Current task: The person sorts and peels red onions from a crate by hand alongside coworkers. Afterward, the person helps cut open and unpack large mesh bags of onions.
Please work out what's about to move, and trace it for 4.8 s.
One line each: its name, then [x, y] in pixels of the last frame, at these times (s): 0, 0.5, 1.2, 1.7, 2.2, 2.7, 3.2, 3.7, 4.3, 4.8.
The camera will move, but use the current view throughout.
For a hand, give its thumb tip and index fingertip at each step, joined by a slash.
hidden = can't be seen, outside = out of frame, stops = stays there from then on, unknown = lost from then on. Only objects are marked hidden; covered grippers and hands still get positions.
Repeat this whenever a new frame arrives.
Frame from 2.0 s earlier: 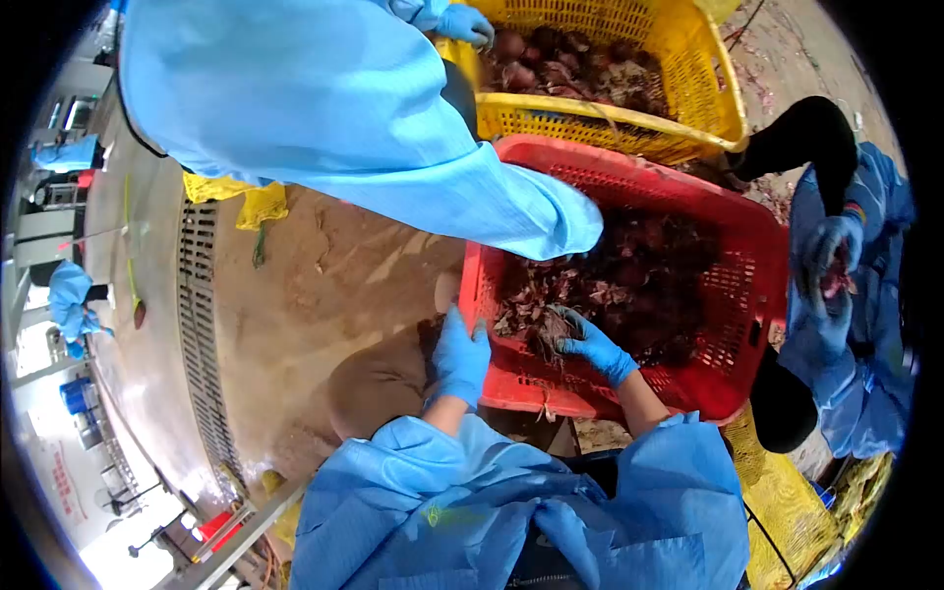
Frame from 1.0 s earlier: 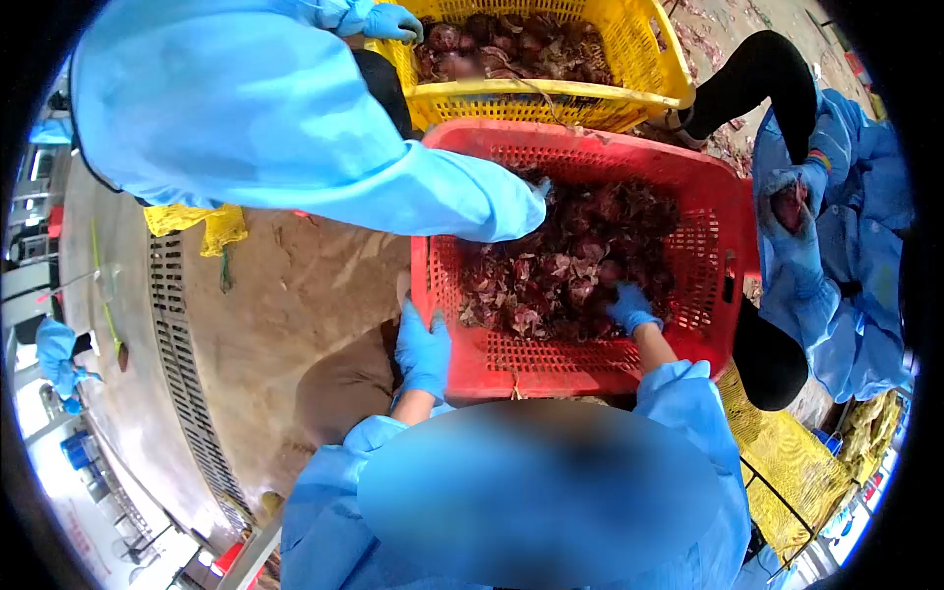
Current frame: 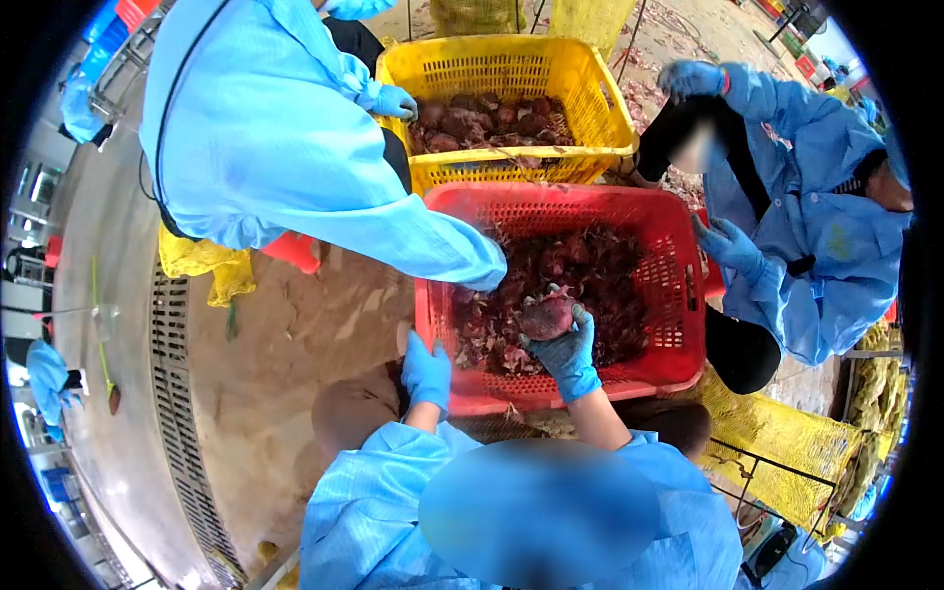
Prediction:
red onion: [547, 316] [562, 235] hidden hidden hidden hidden hidden hidden hidden hidden
red onion: hidden hidden [562, 336] [534, 316] [525, 337] [509, 377] [490, 402] [512, 376] hidden hidden
left hand: [438, 341]/[408, 329] [437, 342]/[410, 332] [437, 345]/[405, 334] [438, 342]/[406, 333] [450, 343]/[419, 318] [512, 407]/[505, 362] [492, 436]/[486, 376] [512, 419]/[521, 387] [489, 353]/[498, 342] [489, 376]/[481, 366]
right hand: [579, 307]/[553, 287] [597, 219]/[583, 227] [562, 336]/[570, 323] [535, 332]/[537, 297] [556, 322]/[509, 320] [539, 354]/[496, 346] [523, 365]/[465, 377] [540, 354]/[489, 350] unknown

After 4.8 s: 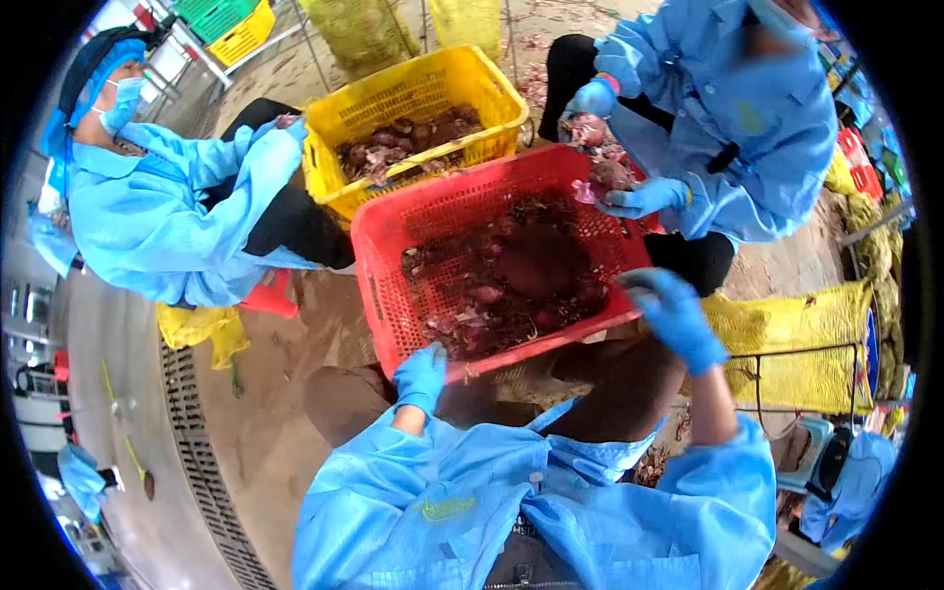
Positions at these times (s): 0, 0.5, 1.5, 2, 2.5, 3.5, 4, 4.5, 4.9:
red onion: hidden hidden [461, 306] [444, 304] [427, 316] [902, 351] hidden hidden hidden
left hand: [444, 351]/[438, 346] [444, 353]/[441, 364] [463, 332]/[443, 306] [455, 325]/[412, 287] [451, 345]/[397, 289] [431, 334]/[409, 314] [439, 348]/[421, 328] [443, 347]/[437, 336] [444, 354]/[440, 336]
right hand: [646, 296]/[636, 283] [526, 288]/[527, 278] [466, 286]/[457, 299] [467, 284]/[441, 279] [456, 318]/[436, 276] unknown

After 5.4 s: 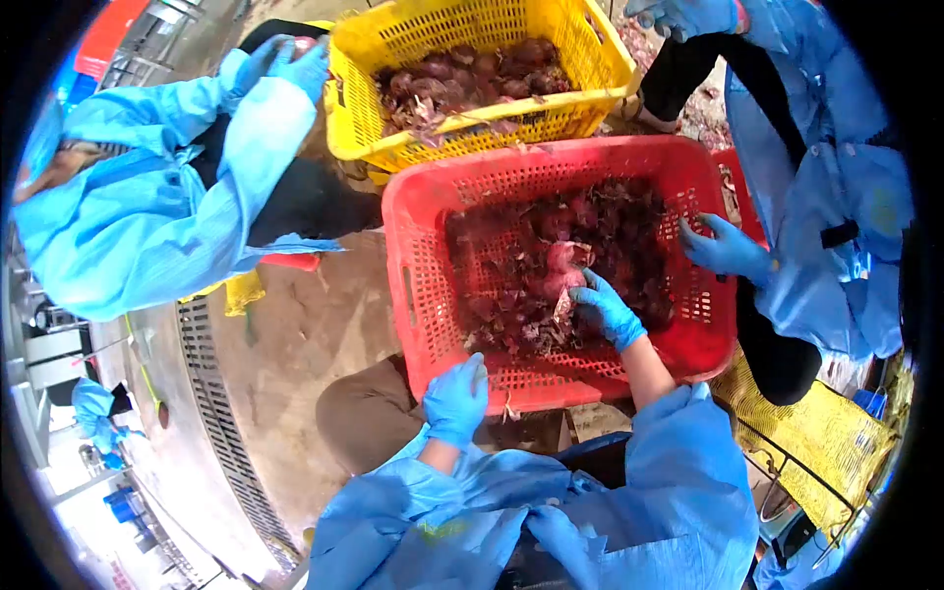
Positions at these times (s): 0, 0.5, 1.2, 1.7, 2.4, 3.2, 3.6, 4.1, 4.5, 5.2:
red onion: [565, 285] [763, 357] hidden hidden hidden hidden hidden hidden hidden hidden
red onion: hidden hidden hidden hidden [562, 315] [683, 392] hidden hidden hidden hidden
right hand: [573, 293]/[567, 266] [799, 386]/[793, 328] [854, 476]/[864, 456] [588, 316]/[597, 306] [586, 317]/[577, 281] [742, 417]/[739, 366] unknown

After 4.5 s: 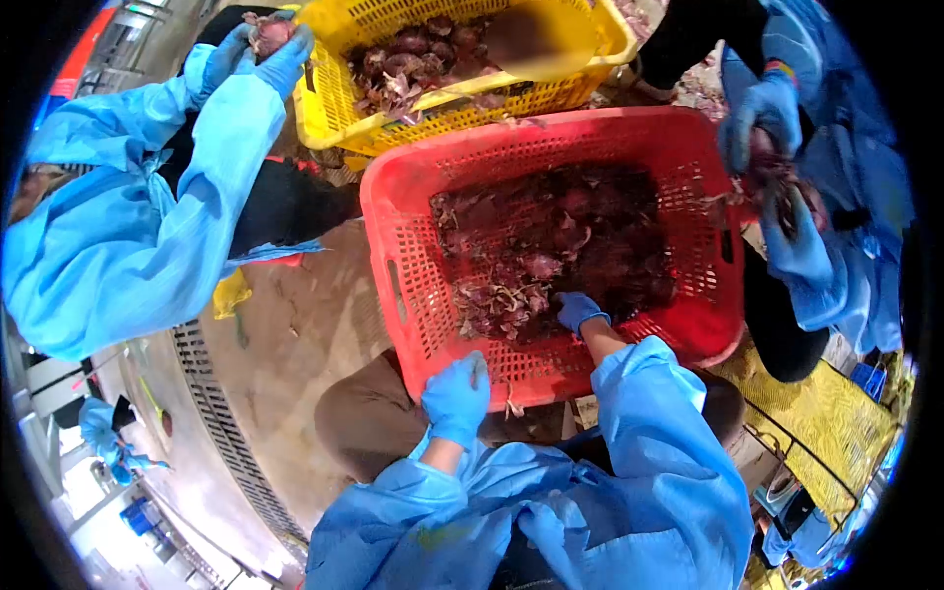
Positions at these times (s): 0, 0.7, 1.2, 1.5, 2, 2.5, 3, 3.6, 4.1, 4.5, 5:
red onion: hidden [512, 312] [501, 348] [517, 344] [540, 282] [513, 273] [506, 329] hidden hidden hidden hidden
red onion: hidden hidden hidden hidden hidden hidden hidden hidden hidden [503, 320] [499, 301]
left hand: [480, 364]/[473, 359] [482, 368]/[474, 363] [478, 368]/[471, 365] [479, 369]/[473, 367] [478, 367]/[474, 368] [478, 373]/[477, 377] [485, 366]/[482, 366] [484, 370]/[475, 356] [485, 392]/[480, 392] [480, 369]/[474, 356] [483, 366]/[474, 352]
right hand: [555, 313]/[554, 302] [535, 292]/[509, 282] [538, 309]/[481, 309] [546, 317]/[510, 308] [573, 266]/[537, 262] [535, 248]/[500, 256] [523, 303]/[490, 313] unknown

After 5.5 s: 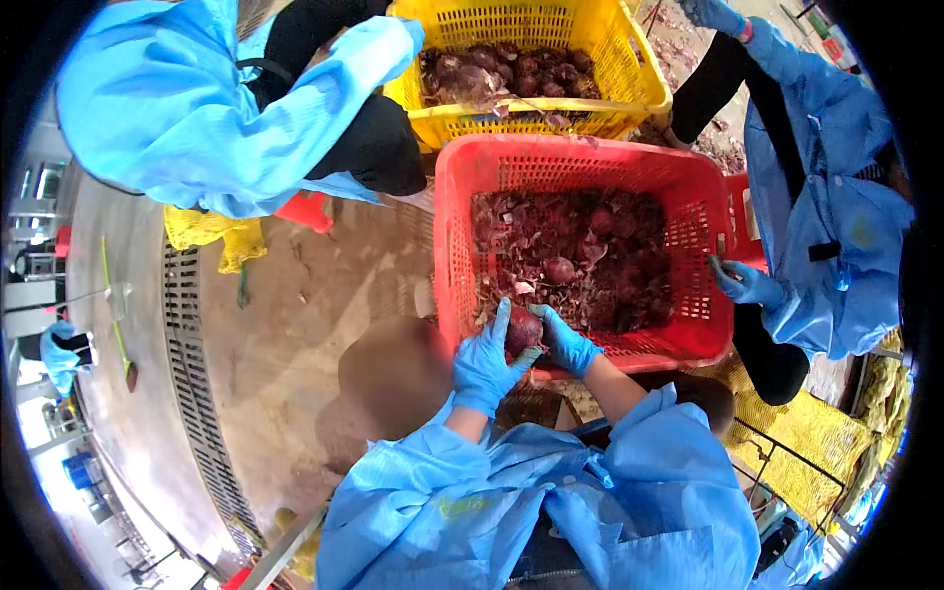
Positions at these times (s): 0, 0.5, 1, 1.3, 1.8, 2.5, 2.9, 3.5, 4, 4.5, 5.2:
red onion: [521, 329] [551, 343] [592, 362] [627, 406] [573, 326] hidden hidden hidden hidden hidden hidden
red onion: hidden hidden hidden hidden hidden hidden hidden hidden hidden [567, 304] [553, 334]
left hand: [538, 352]/[502, 298] [526, 354]/[500, 303] [511, 335]/[484, 300] [510, 336]/[489, 306] [514, 338]/[502, 317] [514, 338]/[504, 317] [514, 336]/[505, 323] [513, 334]/[512, 325] [514, 337]/[510, 323] [514, 337]/[509, 320] [538, 333]/[544, 297]
right hand: [532, 306]/[506, 318] [538, 305]/[511, 303] [616, 312]/[566, 294] [650, 332]/[594, 297] [604, 278]/[570, 268] [744, 18]/[705, 3] [599, 302]/[600, 297] [656, 262]/[662, 253] [626, 285]/[628, 289] [573, 316]/[564, 289] [574, 293]/[535, 294]

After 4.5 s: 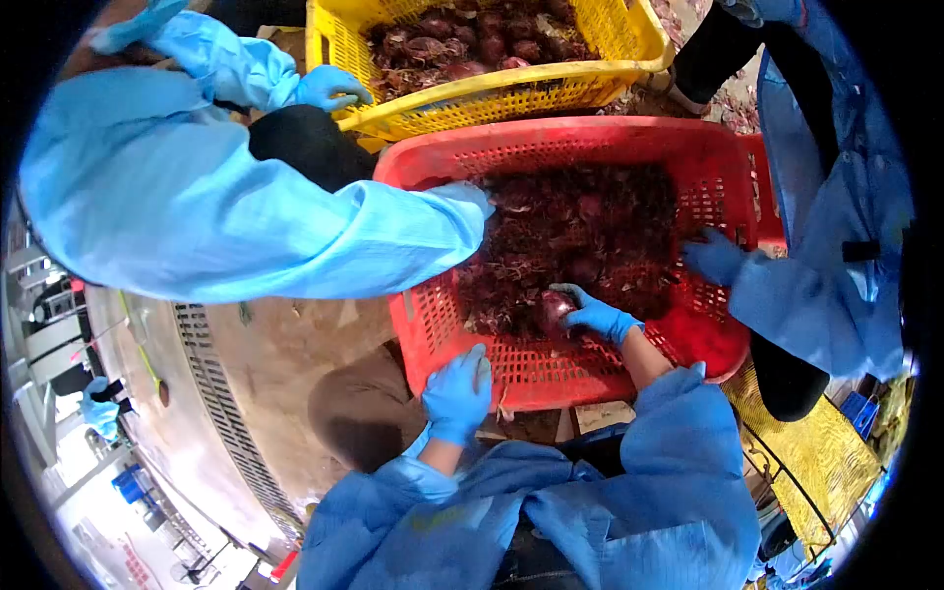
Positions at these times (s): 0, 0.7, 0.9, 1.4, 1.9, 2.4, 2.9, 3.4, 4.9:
red onion: [556, 310] [509, 392] [504, 402] [479, 426] [662, 455] hidden hidden hidden hidden
left hand: [486, 367]/[479, 348] [476, 412]/[485, 368] [461, 445]/[471, 389] [463, 445]/[463, 382] [435, 405]/[445, 345] [430, 344]/[436, 308] [405, 363]/[377, 340] [417, 304]/[374, 290] [501, 515]/[476, 476]
right hand: [562, 325]/[554, 290] [538, 338]/[494, 336] [531, 348]/[481, 358] [514, 428]/[487, 383] [723, 475]/[694, 417] unknown

